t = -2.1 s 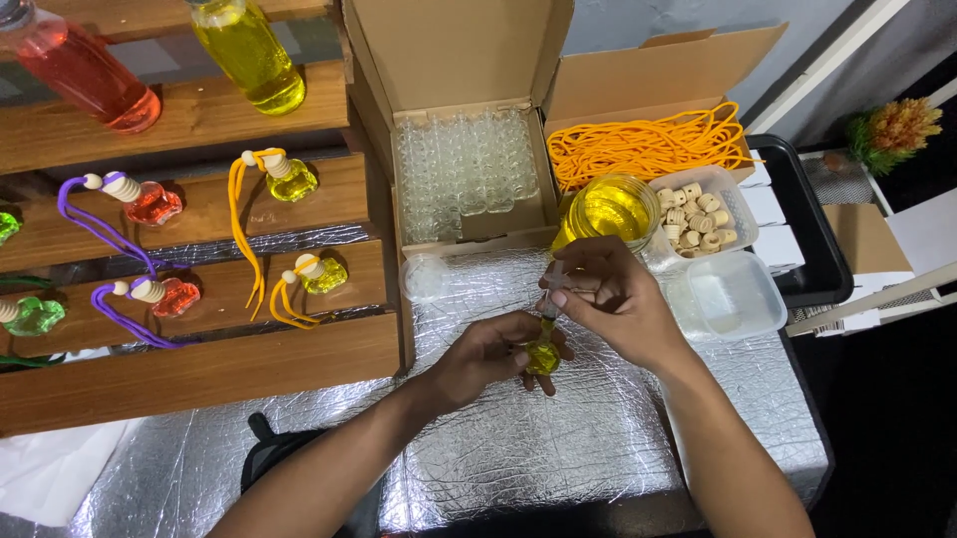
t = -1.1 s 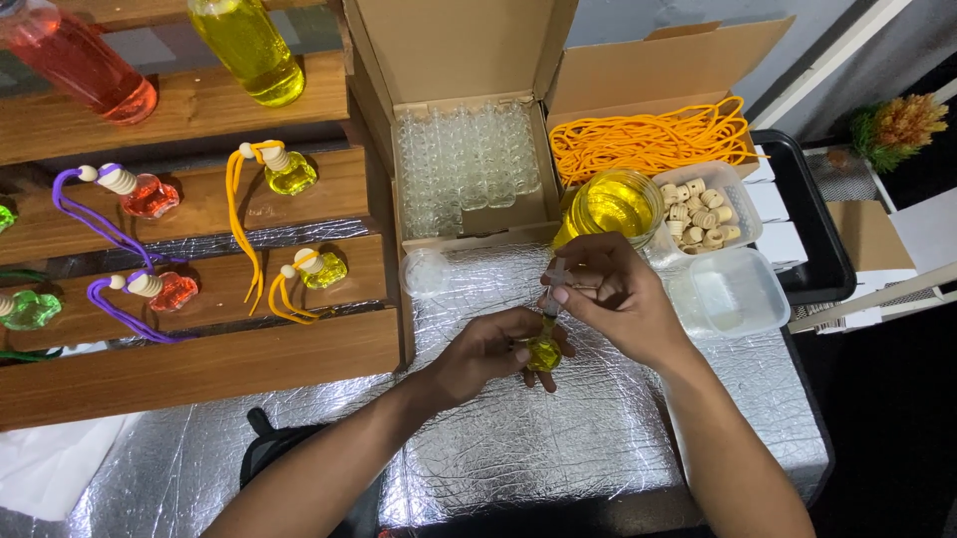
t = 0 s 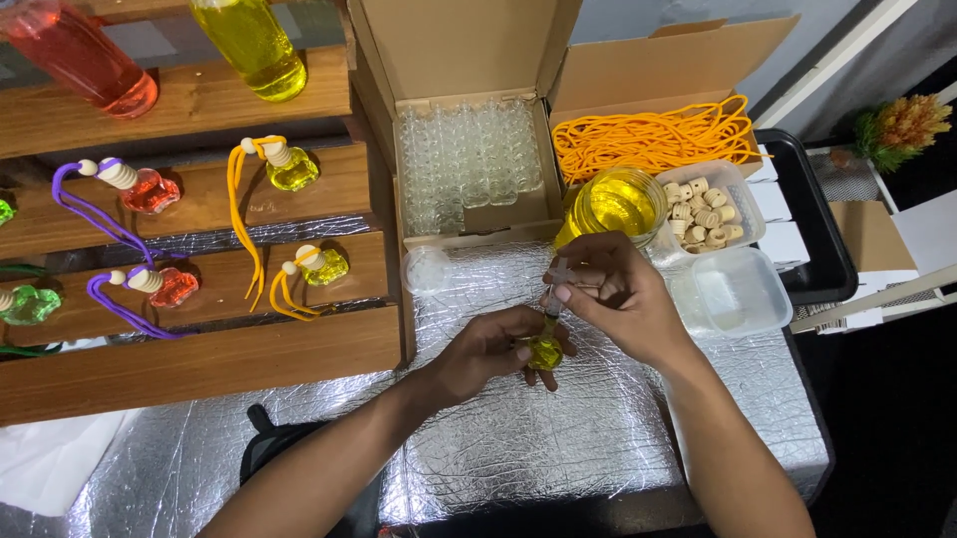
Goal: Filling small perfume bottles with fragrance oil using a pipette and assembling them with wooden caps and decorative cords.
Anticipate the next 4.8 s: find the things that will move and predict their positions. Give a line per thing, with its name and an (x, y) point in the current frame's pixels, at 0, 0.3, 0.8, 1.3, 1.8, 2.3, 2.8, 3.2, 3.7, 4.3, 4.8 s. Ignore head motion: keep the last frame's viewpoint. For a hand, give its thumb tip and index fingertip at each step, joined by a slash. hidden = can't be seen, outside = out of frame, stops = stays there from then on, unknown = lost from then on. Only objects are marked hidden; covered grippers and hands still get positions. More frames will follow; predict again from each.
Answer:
plastic syringe: (556, 293) (556, 293) (557, 293) (556, 293) (556, 293) (557, 293) (555, 294) (556, 293) (555, 293) (623, 249) (667, 216)
right hand: (567, 291)/(570, 247) (567, 290)/(570, 246) (566, 291)/(570, 248) (568, 291)/(572, 250) (566, 291)/(569, 250) (569, 291)/(571, 250) (567, 292)/(569, 250) (564, 291)/(568, 252) (566, 291)/(567, 253) (637, 248)/(671, 226) (677, 217)/(694, 214)

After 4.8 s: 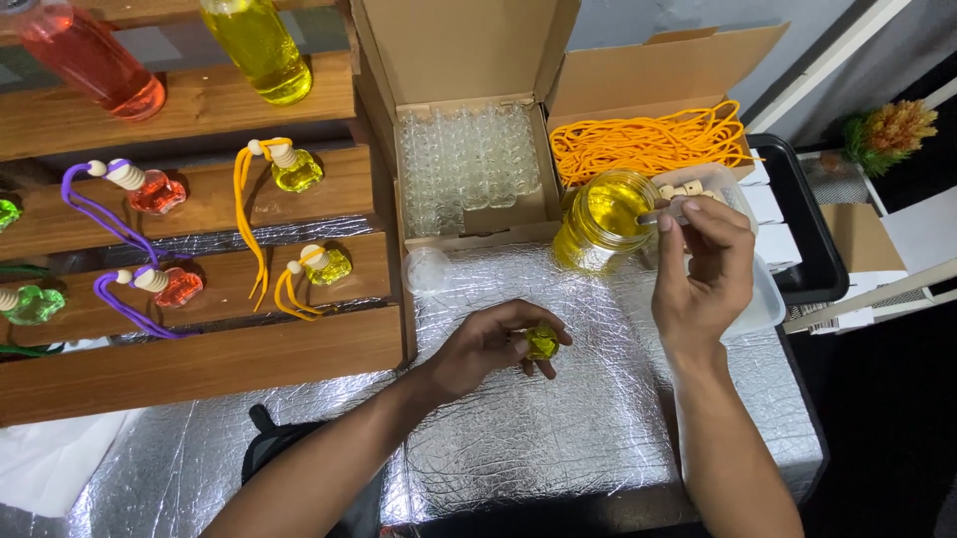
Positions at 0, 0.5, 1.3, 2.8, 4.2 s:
small glass perfume bottle with yellow oil: (541, 341) (537, 344) (539, 342) (527, 327) (525, 319)
plastic syringe: (664, 214) (671, 213) (749, 226) (710, 301) (710, 301)
left hand: (528, 346)/(557, 324) (527, 347)/(556, 325) (529, 343)/(557, 322) (518, 327)/(541, 303) (515, 317)/(538, 298)
right hand: (673, 216)/(689, 213) (682, 216)/(702, 200) (752, 223)/(792, 226) (535, 330)/(532, 306) (514, 275)/(501, 260)

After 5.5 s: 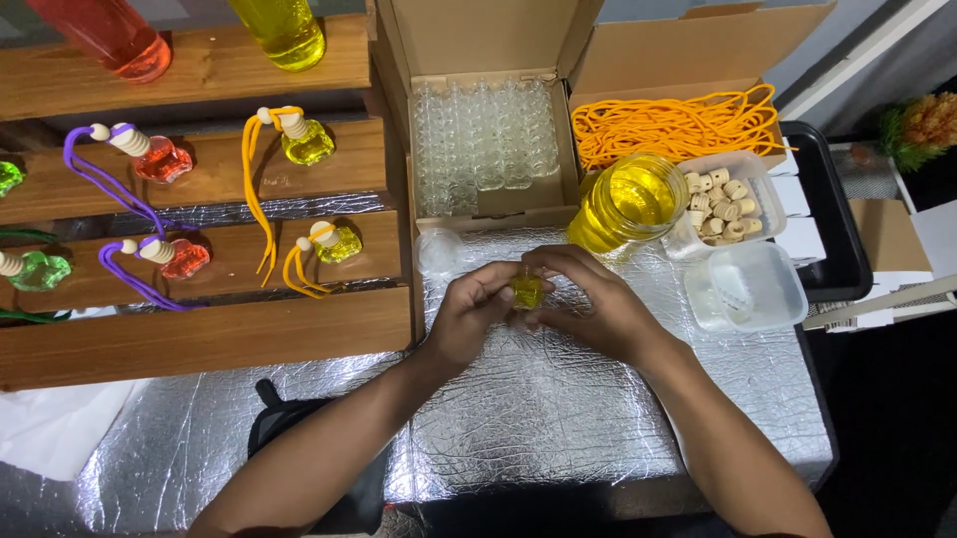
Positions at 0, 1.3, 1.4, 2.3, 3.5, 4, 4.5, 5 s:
small glass perfume bottle with yellow oil: (526, 290) (525, 296) (524, 296) (537, 275) (549, 287) (564, 278) (558, 295) (533, 317)
black and green cloth: (318, 456) (318, 456) (318, 456) (318, 456) (334, 455) (488, 382) (518, 334) (526, 330)
left hand: (517, 289)/(536, 264) (516, 294)/(536, 269) (515, 294)/(535, 268) (498, 273)/(503, 250) (386, 465)/(365, 459) (522, 390)/(519, 389) (507, 328)/(477, 307) (493, 301)/(498, 288)
right hand: (536, 315)/(528, 258) (523, 314)/(523, 271) (523, 313)/(524, 270) (533, 291)/(544, 244) (534, 313)/(553, 259) (552, 294)/(572, 254) (547, 320)/(551, 262) (535, 343)/(516, 284)

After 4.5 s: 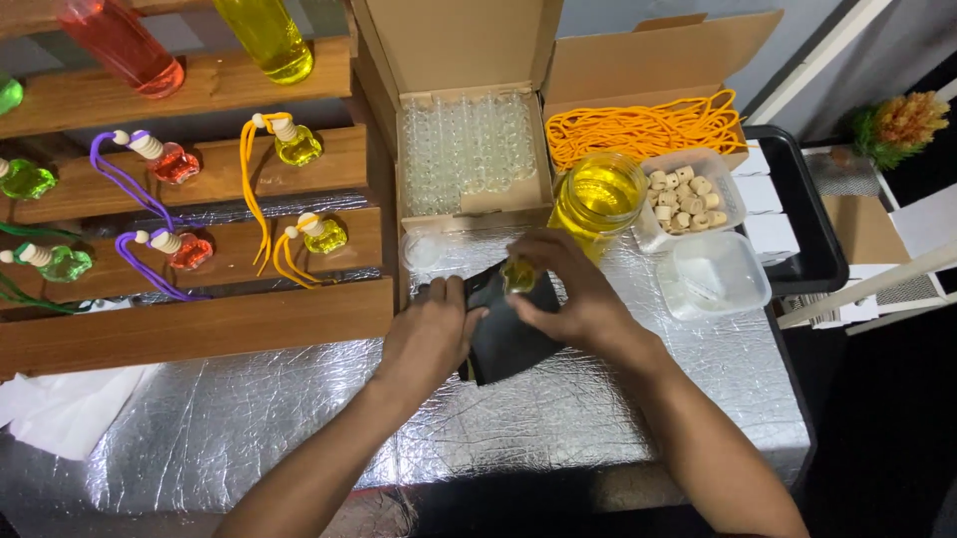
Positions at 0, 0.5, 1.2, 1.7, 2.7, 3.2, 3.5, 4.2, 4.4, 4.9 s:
small glass perfume bottle with yellow oil: (519, 275) (501, 300) (498, 291) (498, 295) (487, 294) (496, 283) (480, 284) (485, 277) (478, 280) (489, 274)
left hand: (483, 315)/(456, 297) (462, 283)/(467, 272) (475, 286)/(480, 285) (473, 290)/(474, 294) (469, 287)/(472, 296) (475, 284)/(489, 263) (462, 283)/(475, 279) (470, 280)/(489, 278) (480, 286)/(491, 274) (460, 270)/(475, 290)
right hand: (512, 300)/(511, 244) (504, 325)/(486, 270) (499, 316)/(498, 273) (505, 314)/(500, 285) (489, 319)/(486, 281) (491, 299)/(504, 267) (494, 310)/(495, 282) (504, 299)/(509, 289) (496, 298)/(490, 275) (506, 294)/(495, 253)

